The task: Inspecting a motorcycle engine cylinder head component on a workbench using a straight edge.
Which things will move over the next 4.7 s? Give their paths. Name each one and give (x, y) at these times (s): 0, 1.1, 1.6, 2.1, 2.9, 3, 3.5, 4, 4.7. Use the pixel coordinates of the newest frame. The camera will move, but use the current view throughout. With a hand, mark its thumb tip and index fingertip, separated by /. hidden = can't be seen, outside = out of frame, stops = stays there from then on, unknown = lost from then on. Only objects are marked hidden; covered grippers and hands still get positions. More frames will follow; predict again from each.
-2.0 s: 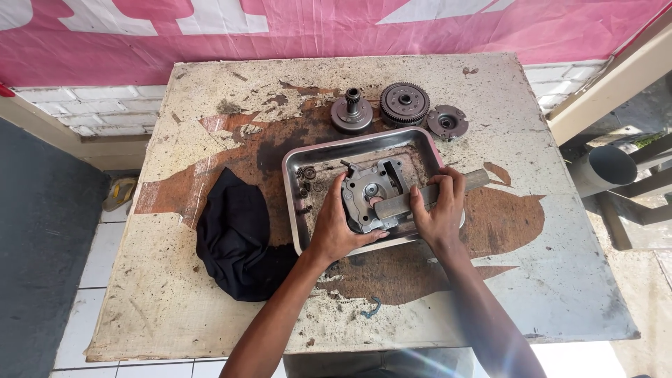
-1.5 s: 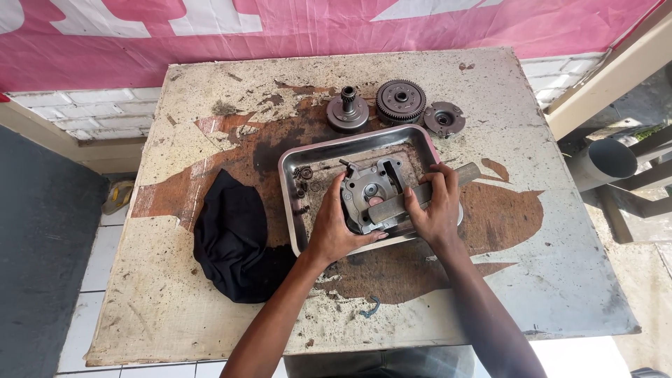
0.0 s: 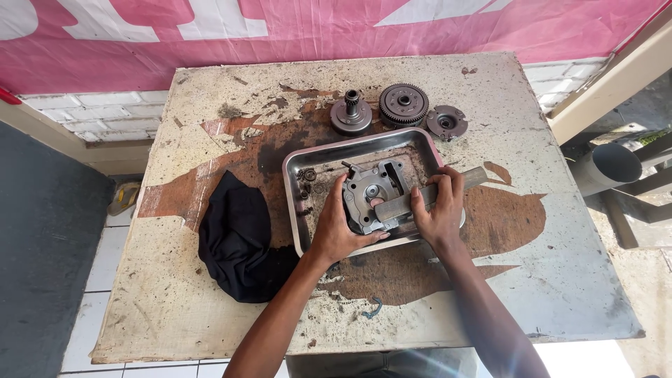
flat grey straight edge bar: (430, 193) (439, 187) (441, 187) (443, 184) (443, 185) (443, 185) (440, 165) (404, 178) (429, 173)
left hand: (385, 234)/(346, 175) (381, 229)/(337, 178) (373, 238)/(334, 195) (387, 239)/(359, 232) (389, 244)/(348, 170) (389, 241)/(348, 166) (384, 238)/(355, 168) stops
right hand: (414, 190)/(428, 185) (427, 179)/(438, 180) (430, 177)/(442, 180) (434, 174)/(444, 179) (432, 173)/(445, 179) (430, 176)/(444, 181) (411, 159)/(438, 161) (383, 174)/(399, 172) (406, 165)/(422, 168)

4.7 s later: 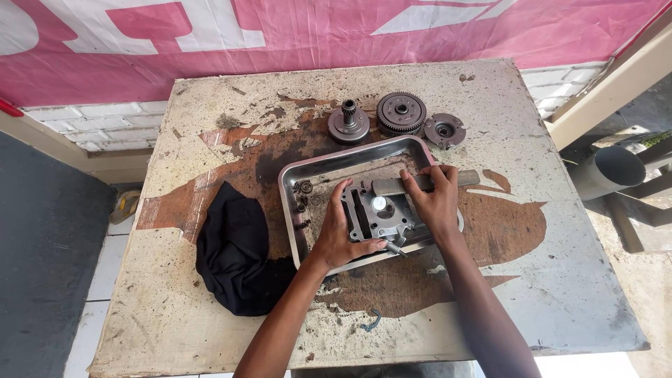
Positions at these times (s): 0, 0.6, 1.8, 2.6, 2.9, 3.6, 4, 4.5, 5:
flat grey straight edge bar: (425, 183) (420, 184) (435, 181) (399, 191) (418, 184) (418, 185) (407, 187) (398, 188) (429, 183)
right hand: (402, 175)/(419, 177) (397, 178)/(413, 179) (410, 173)/(426, 176) (372, 188)/(390, 185) (394, 178)/(411, 179) (393, 178)/(409, 180) (382, 180)/(398, 181) (372, 183)/(397, 172) (406, 171)/(428, 181)

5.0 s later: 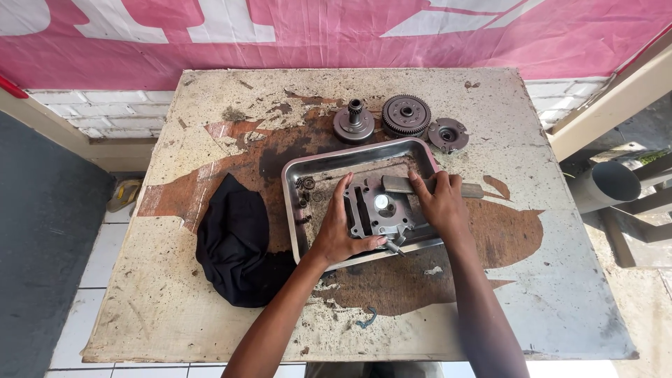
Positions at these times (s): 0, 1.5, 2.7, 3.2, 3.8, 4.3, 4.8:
flat grey straight edge bar: (433, 187) (398, 188) (408, 189) (404, 187) (416, 188) (423, 184) (410, 185)
right hand: (411, 174)/(432, 186) (357, 190)/(373, 185) (366, 189)/(385, 186) (364, 184)/(373, 185) (380, 184)/(382, 186) (387, 183)/(387, 183) (371, 185)/(369, 183)

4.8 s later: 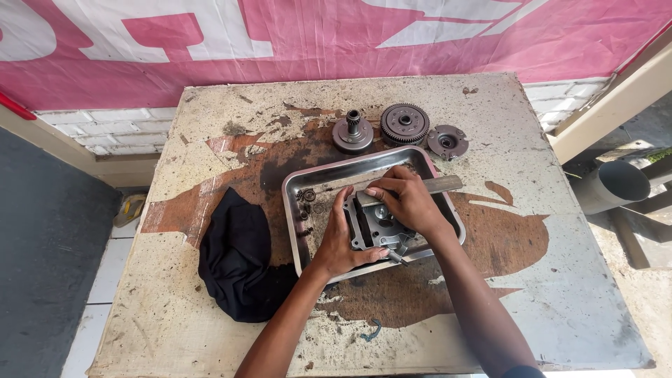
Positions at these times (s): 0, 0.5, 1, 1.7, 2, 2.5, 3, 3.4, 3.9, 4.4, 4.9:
flat grey straight edge bar: (410, 190) (399, 191) (417, 193) (415, 193) (397, 194) (417, 196) (424, 193) (409, 193) (439, 192) (415, 189) (408, 194)
right hand: (370, 192)/(369, 190) (360, 208)/(364, 194) (387, 208)/(383, 194) (379, 210)/(369, 193) (359, 213)/(351, 195) (384, 211)/(372, 194) (389, 212)/(378, 193) (373, 211)/(362, 191) (409, 208)/(400, 188) (380, 209)/(370, 192) (373, 210)/(362, 194)

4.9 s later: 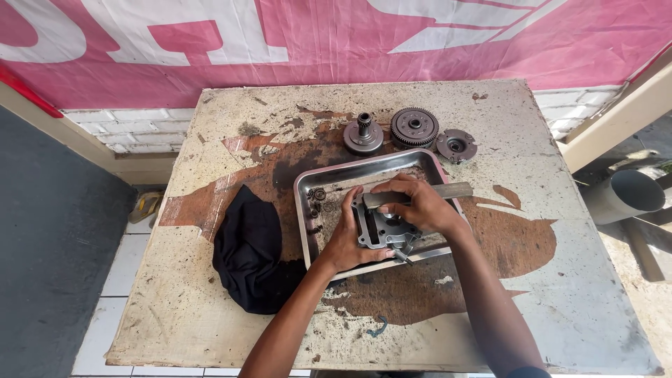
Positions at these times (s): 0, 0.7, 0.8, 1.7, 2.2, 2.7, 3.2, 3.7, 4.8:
flat grey straight edge bar: (417, 195) (432, 192) (425, 194) (423, 195) (439, 192) (413, 193) (445, 194) (422, 192) (423, 191)
right hand: (382, 211)/(372, 195) (396, 207)/(389, 191) (387, 210)/(379, 193) (389, 212)/(378, 194) (404, 206)/(395, 189) (376, 206)/(368, 190) (409, 208)/(401, 189) (385, 208)/(377, 188) (391, 209)/(382, 190)

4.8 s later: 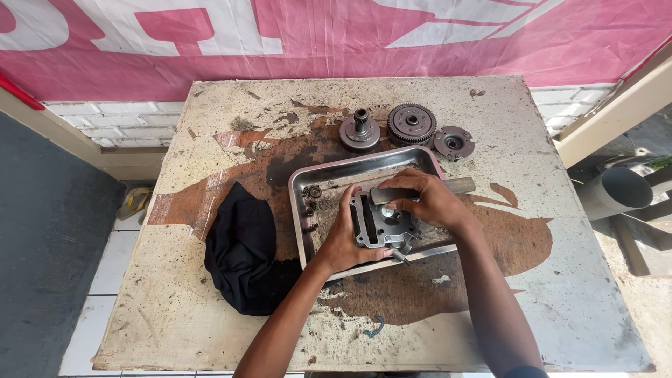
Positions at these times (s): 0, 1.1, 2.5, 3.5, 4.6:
flat grey straight edge bar: (422, 190) (414, 189) (408, 193) (431, 189) (433, 187)
right hand: (388, 208)/(380, 189) (376, 208)/(368, 192) (376, 211)/(364, 194) (401, 207)/(387, 190) (399, 205)/(387, 187)

